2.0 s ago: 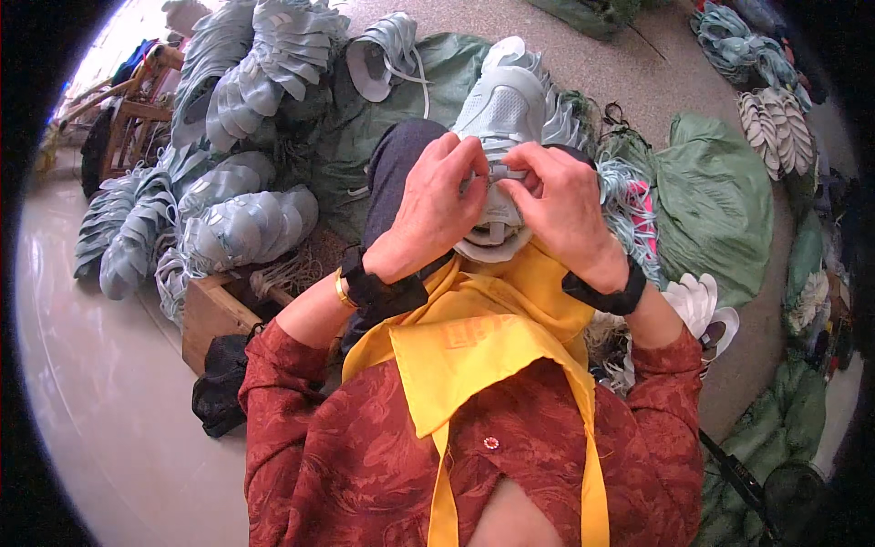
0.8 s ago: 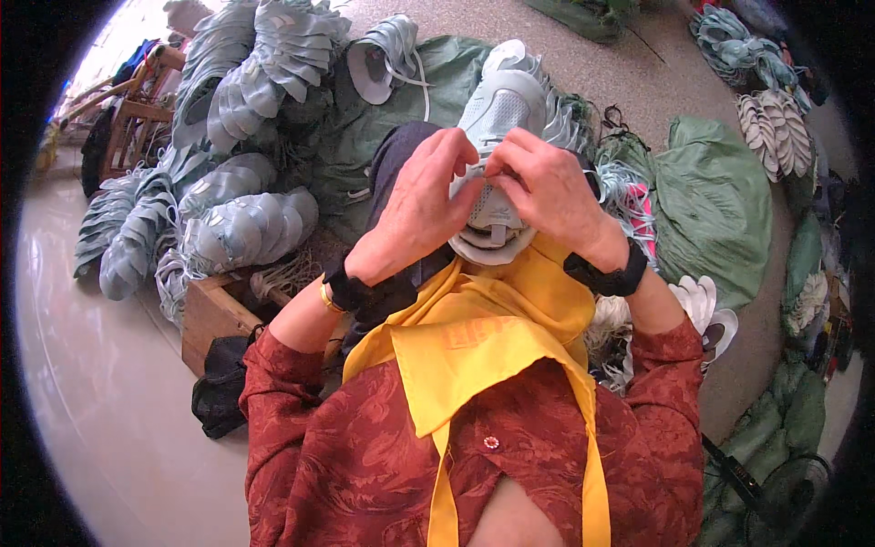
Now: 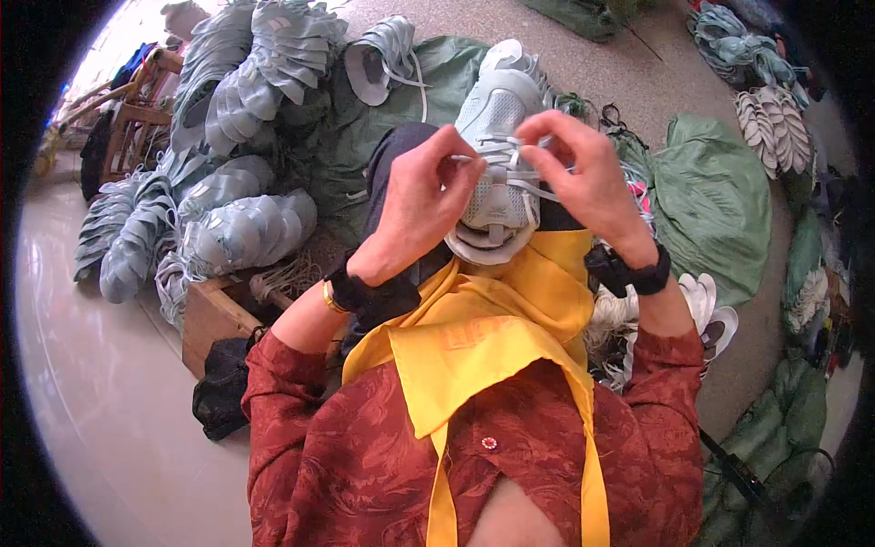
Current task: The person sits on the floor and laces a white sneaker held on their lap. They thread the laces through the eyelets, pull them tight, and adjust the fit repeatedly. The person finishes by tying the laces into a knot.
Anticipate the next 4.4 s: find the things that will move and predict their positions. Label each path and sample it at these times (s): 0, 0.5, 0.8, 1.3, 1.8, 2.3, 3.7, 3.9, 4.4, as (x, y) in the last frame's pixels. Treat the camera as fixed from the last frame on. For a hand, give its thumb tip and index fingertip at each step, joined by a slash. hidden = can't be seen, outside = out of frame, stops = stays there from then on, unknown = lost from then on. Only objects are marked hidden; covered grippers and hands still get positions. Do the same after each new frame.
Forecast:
left hand: (478, 166)/(465, 163) (372, 169)/(367, 177) (278, 185)/(280, 191) (216, 227)/(217, 232) (409, 204)/(407, 179) (420, 186)/(416, 186) (235, 178)/(227, 181) (211, 191)/(204, 193) (240, 148)/(234, 150)
right hand: (525, 153)/(526, 136) (544, 201)/(550, 194) (580, 199)/(583, 202) (603, 216)/(605, 219) (607, 209)/(611, 202) (635, 176)/(635, 171) (696, 223)/(690, 211) (700, 226)/(695, 214) (654, 205)/(655, 217)

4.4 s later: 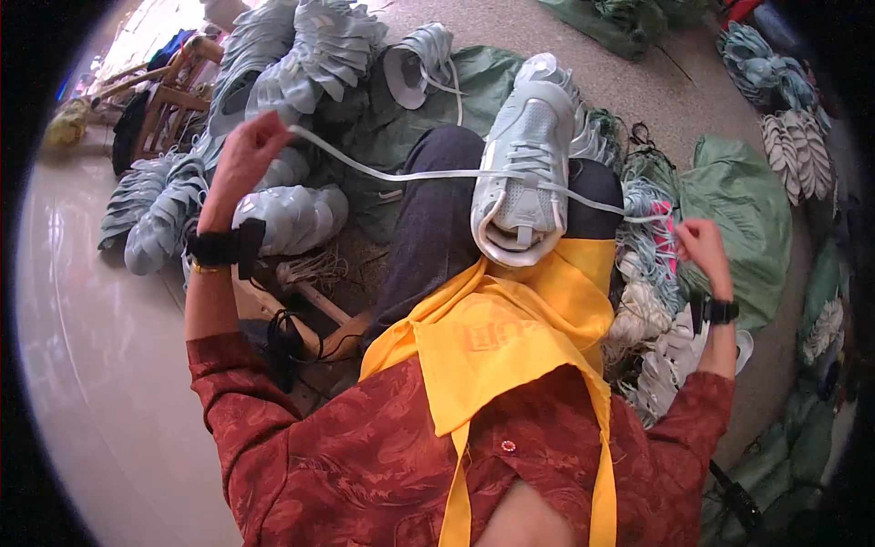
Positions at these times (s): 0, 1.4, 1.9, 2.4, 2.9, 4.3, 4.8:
left hand: (284, 135)/(277, 136) (475, 181)/(465, 183) (486, 175)/(479, 174) (493, 183)/(487, 180) (490, 180)/(480, 180) stops
right hand: (678, 225)/(679, 237) (566, 192)/(570, 188) (573, 204)/(583, 200) (560, 211)/(569, 193) (568, 204)/(575, 190) (580, 194)/(584, 189) (579, 203)/(575, 188)

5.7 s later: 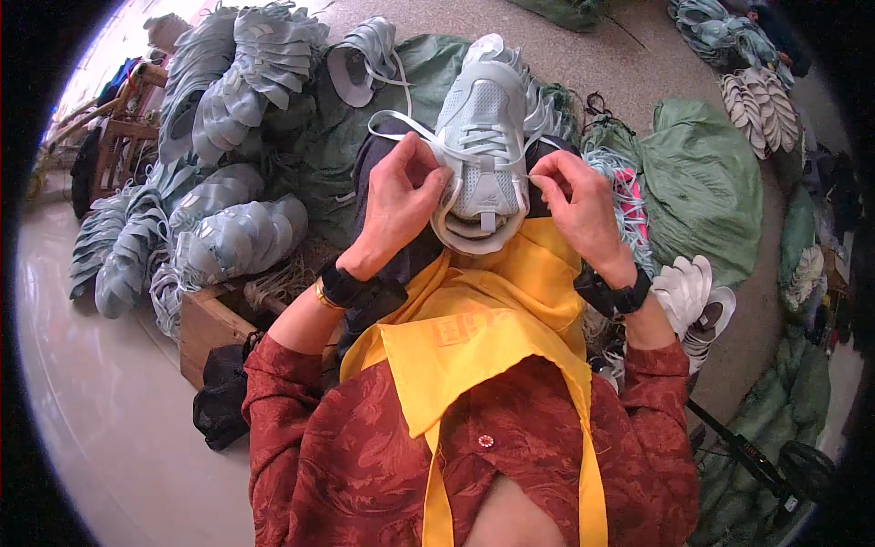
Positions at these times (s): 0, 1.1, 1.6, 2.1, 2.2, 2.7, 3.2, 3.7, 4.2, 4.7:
white shoelace: (483, 150) (482, 151) (484, 151) (483, 149) (477, 148) (468, 143) (487, 176) (501, 151) (483, 172) (486, 164)
left hand: (446, 167)/(429, 171) (447, 167)/(433, 169) (449, 169)/(438, 163) (456, 196)/(445, 173) (453, 191)/(444, 173) (445, 181)/(441, 172) (450, 186)/(444, 174) (485, 193)/(485, 187) (378, 200)/(365, 202) (435, 161)/(433, 149)
right hand: (539, 177)/(543, 175) (523, 183)/(523, 173) (530, 190)/(523, 176) (521, 179)/(518, 170) (502, 183)/(504, 175) (460, 174)/(465, 168) (584, 205)/(587, 206) (580, 140)/(568, 151) (664, 230)/(661, 235) (564, 183)/(562, 169)

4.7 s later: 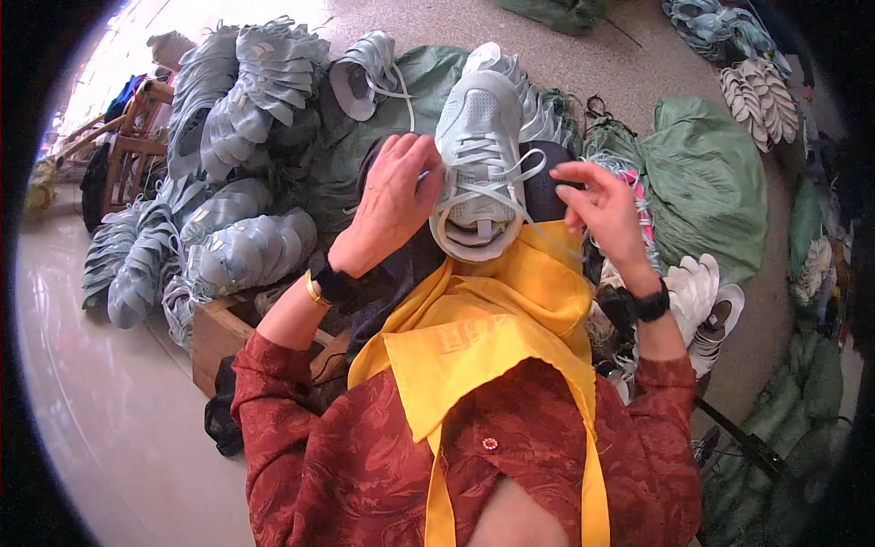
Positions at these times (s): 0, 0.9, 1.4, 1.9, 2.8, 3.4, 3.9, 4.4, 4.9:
white shoelace: (483, 172) (483, 173) (480, 177) (480, 176) (481, 177) (480, 180) (484, 178) (475, 182) (465, 186)
left hand: (433, 172)/(431, 161) (438, 163)/(428, 183) (438, 161)/(427, 177) (446, 184)/(438, 177) (414, 218)/(406, 217) (396, 221)/(385, 217) (349, 212)/(348, 212) (333, 223)/(331, 225) (338, 229)/(337, 229)
right hand: (561, 188)/(559, 174) (554, 164)/(544, 167) (544, 222)/(543, 223) (568, 215)/(573, 219) (561, 203)/(568, 200) (580, 215)/(580, 209) (598, 221)/(603, 216) (593, 250)/(599, 244) (586, 260)/(590, 254)

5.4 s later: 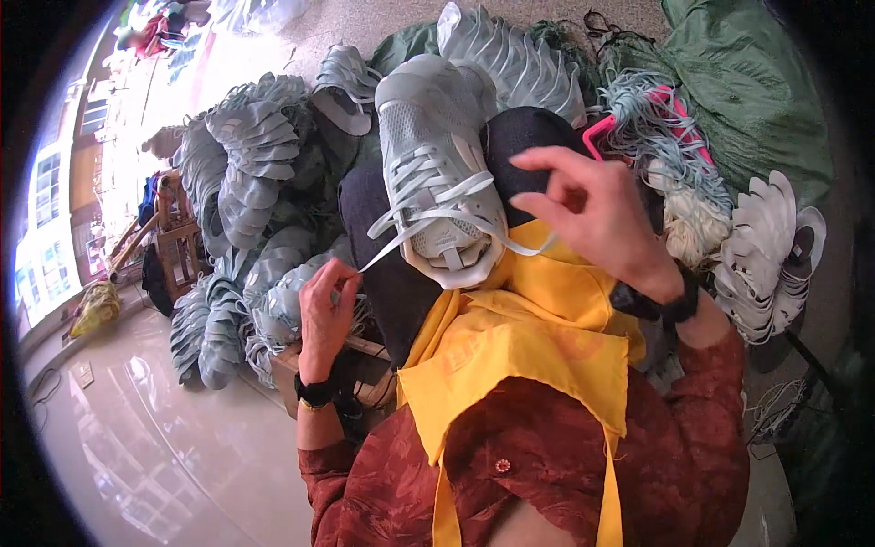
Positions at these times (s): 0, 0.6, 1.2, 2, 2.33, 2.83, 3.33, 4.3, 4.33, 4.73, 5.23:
white sneaker: (437, 174) (439, 176) (439, 175) (438, 175) (438, 177) (405, 199) (423, 188) (404, 207) (408, 205) (421, 192) (429, 186)
white shoelace: (435, 202) (437, 206) (445, 203) (447, 197) (448, 198) (416, 220) (385, 217) (412, 214) (415, 212) (430, 205) (437, 200)
left hand: (353, 278)/(350, 278) (357, 279)/(354, 280) (361, 279)/(358, 279) (369, 278)/(364, 279) (367, 278)/(362, 279) (347, 299)/(339, 304) (331, 286)/(318, 294) (324, 274)/(315, 278) (324, 272)/(316, 276) (330, 274)/(324, 277) (338, 283)/(335, 284)
right hand: (526, 203)/(528, 179) (505, 240)/(497, 227) (517, 213)/(510, 204) (526, 180)/(526, 173) (541, 176)/(543, 166) (492, 236)/(482, 228) (463, 203)/(455, 203) (631, 220)/(627, 209) (636, 218)/(632, 206) (657, 186)/(651, 174) (651, 181)/(646, 168)

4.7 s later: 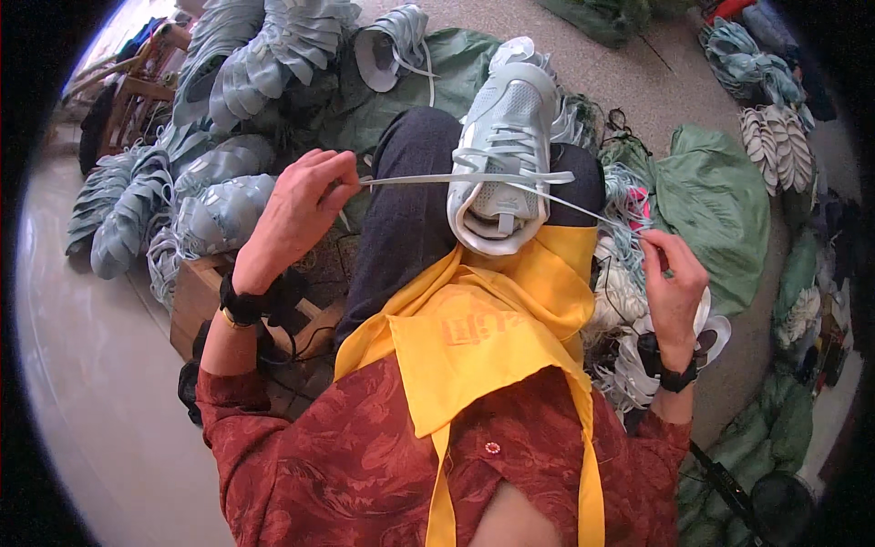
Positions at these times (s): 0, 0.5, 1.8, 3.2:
left hand: (349, 183)/(343, 182) (344, 198)/(340, 197) (308, 202)/(303, 196) (452, 173)/(445, 174)
right hand: (650, 244)/(650, 235) (644, 240)/(645, 230) (668, 242)/(668, 231) (559, 193)/(562, 188)

